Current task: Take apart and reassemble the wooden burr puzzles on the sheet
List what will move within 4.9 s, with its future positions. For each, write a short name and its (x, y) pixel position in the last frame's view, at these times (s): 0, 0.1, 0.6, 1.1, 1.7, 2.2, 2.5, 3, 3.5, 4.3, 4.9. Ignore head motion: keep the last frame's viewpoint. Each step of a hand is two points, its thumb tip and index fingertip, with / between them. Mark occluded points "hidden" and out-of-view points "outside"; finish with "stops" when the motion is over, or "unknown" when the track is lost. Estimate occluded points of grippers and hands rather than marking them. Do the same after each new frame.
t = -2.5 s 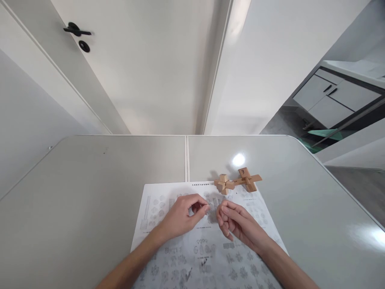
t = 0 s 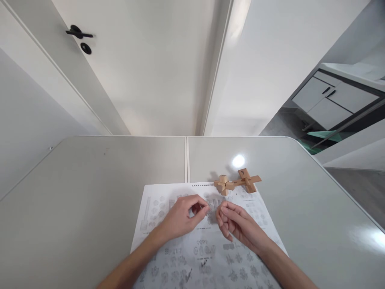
right hand: (222, 206)/(224, 221) (222, 206)/(224, 221) (222, 206)/(224, 221) (222, 206)/(224, 221) (222, 206)/(225, 220) (229, 199)/(227, 217) (241, 192)/(238, 210) (248, 188)/(245, 203) (250, 186)/(247, 202) (252, 187)/(252, 197) (250, 188)/(253, 195)

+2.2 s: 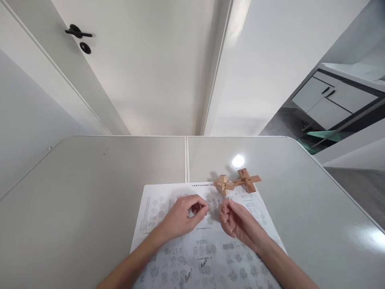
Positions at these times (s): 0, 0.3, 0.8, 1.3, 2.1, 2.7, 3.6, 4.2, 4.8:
brown wooden slat with side notch: (247, 181) (247, 181) (247, 181) (247, 181) (247, 181) (246, 180) (226, 214) (212, 226) (211, 211)
brown numbered wooden slat with cross notch: (247, 181) (247, 181) (247, 181) (247, 181) (247, 181) (246, 179) (224, 215) (210, 235) (209, 223)
brown wooden slat with oval slot: (250, 180) (250, 180) (250, 180) (250, 180) (250, 180) (248, 181) (227, 220) (215, 235) (210, 216)
left hand: (209, 208)/(208, 216) (209, 208)/(208, 215) (208, 209)/(207, 216) (209, 208)/(208, 215) (208, 209)/(208, 216) (208, 209)/(208, 216) (203, 201)/(208, 200) (194, 276)/(224, 218) (220, 252)/(216, 200)
right hand: (229, 199)/(227, 217) (241, 192)/(238, 210) (248, 188)/(245, 203) (250, 186)/(247, 202) (252, 187)/(252, 197) (250, 188)/(252, 195) (219, 230)/(215, 245) (209, 249)/(213, 272) (219, 222)/(217, 224)

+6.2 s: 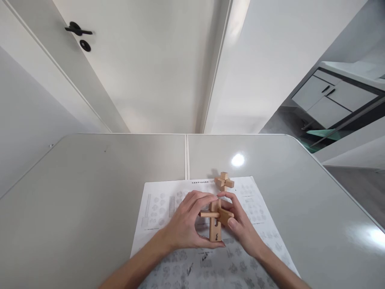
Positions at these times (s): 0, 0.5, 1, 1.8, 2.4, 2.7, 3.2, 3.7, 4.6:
brown wooden slat with side notch: (226, 217) (227, 210) (214, 216) (202, 233) stops
brown numbered wooden slat with cross notch: (215, 222) (213, 219) (194, 194) (205, 208) (208, 220) (210, 221) (209, 226) (210, 237) (189, 221)
brown wooden slat with oval slot: (211, 214) (210, 209) (196, 186) (207, 200) (211, 207) (214, 202) (215, 203) (214, 206) (226, 237)
left hand: (226, 251)/(221, 199) (223, 249)/(215, 198) (200, 208)/(192, 179) (215, 232)/(203, 184) (218, 250)/(210, 190) (219, 258)/(211, 193) (212, 215)/(226, 210) (208, 216)/(231, 217) (194, 220)/(185, 226)
right hand: (229, 218)/(219, 198) (232, 206)/(221, 198) (213, 233)/(216, 201) (218, 214)/(215, 206) (222, 212)/(225, 222) (224, 209)/(229, 218) (224, 210)/(227, 219) (225, 214)/(226, 226) (228, 213)/(245, 228)

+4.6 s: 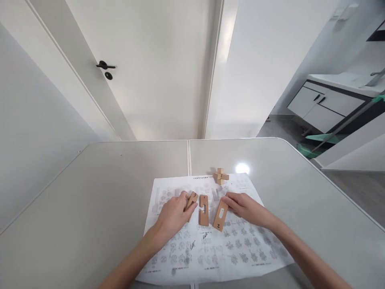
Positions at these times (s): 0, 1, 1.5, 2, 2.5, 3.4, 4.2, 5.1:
brown wooden slat with side notch: (204, 210) (200, 210) (182, 209) (164, 185) (165, 183) (162, 178) stops
brown numbered wooden slat with cross notch: (191, 205) (192, 202) hidden hidden hidden hidden (155, 180) (155, 180)
brown wooden slat with oval slot: (221, 215) (209, 211) (183, 196) (169, 172) (169, 169) (166, 165) stops
pale notched wooden block: (221, 176) (221, 176) (221, 176) (221, 176) (221, 176) (218, 175) (190, 207) (193, 215)
pale notched wooden bar: (221, 177) (221, 177) (221, 177) (221, 177) (221, 177) (219, 175) (190, 206) (195, 211)
pale notched wooden bar with marked end: (221, 175) (221, 175) (221, 175) (221, 175) (221, 175) (218, 173) (188, 206) (190, 212)
left hand: (194, 204)/(188, 209) (200, 208)/(192, 192) (195, 219)/(193, 192) (174, 188)/(170, 174) (173, 189)/(169, 173) (173, 188)/(169, 173) (190, 207)/(196, 196) (198, 224)/(197, 196)
right hand: (222, 196)/(236, 209) (207, 198)/(210, 201) (193, 195)/(192, 196) (201, 194)/(200, 202) (208, 187)/(206, 191) (212, 182)/(212, 174) (195, 223)/(194, 219) (197, 210)/(198, 220)

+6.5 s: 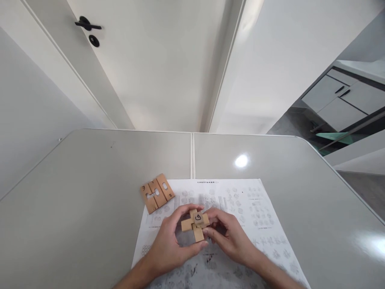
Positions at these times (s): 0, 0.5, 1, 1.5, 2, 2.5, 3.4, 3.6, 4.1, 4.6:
pale notched wooden block: (197, 227) (199, 227) (183, 213) hidden hidden hidden hidden hidden hidden hidden
pale notched wooden bar: (194, 222) (196, 221) (200, 211) (198, 213) (197, 216) (196, 213) (186, 215) (185, 215) (184, 214) (184, 220)
pale notched wooden bar with marked end: (199, 220) (202, 219) (209, 209) (206, 210) (203, 216) (195, 242) (202, 214) (201, 216) (182, 210) (182, 210)
left hand: (204, 242)/(200, 210) (204, 240)/(201, 209) (185, 219)/(188, 198) (182, 219)/(188, 201) (187, 221)/(191, 220) (188, 218)/(189, 219) (184, 220)/(178, 227) (185, 221)/(178, 229) (186, 228)/(185, 213) (185, 221)/(195, 206)
right hand: (204, 228)/(203, 227) (206, 223)/(202, 220) (210, 216)/(204, 211) (209, 217)/(203, 213) (206, 224)/(201, 224) (201, 246)/(197, 242) (209, 224)/(214, 230) (207, 227)/(211, 231) (197, 230)/(199, 226) (204, 224)/(196, 222)

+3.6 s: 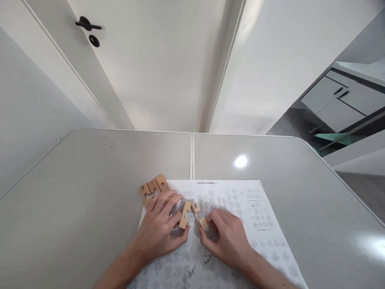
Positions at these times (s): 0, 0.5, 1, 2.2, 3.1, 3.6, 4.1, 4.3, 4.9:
pale notched wooden bar: (185, 215) (184, 214) (184, 220) (174, 209) stops
pale notched wooden bar with marked end: (200, 216) (182, 210) stops
left hand: (184, 222)/(177, 229) (186, 228)/(185, 213) (185, 222)/(194, 206) (203, 252)/(201, 257) (203, 252)/(200, 257) (203, 253)/(200, 258) (203, 254)/(200, 259) stops
right hand: (206, 227)/(211, 232) (196, 230)/(198, 226) (204, 224)/(196, 223) (203, 222)/(198, 224) stops

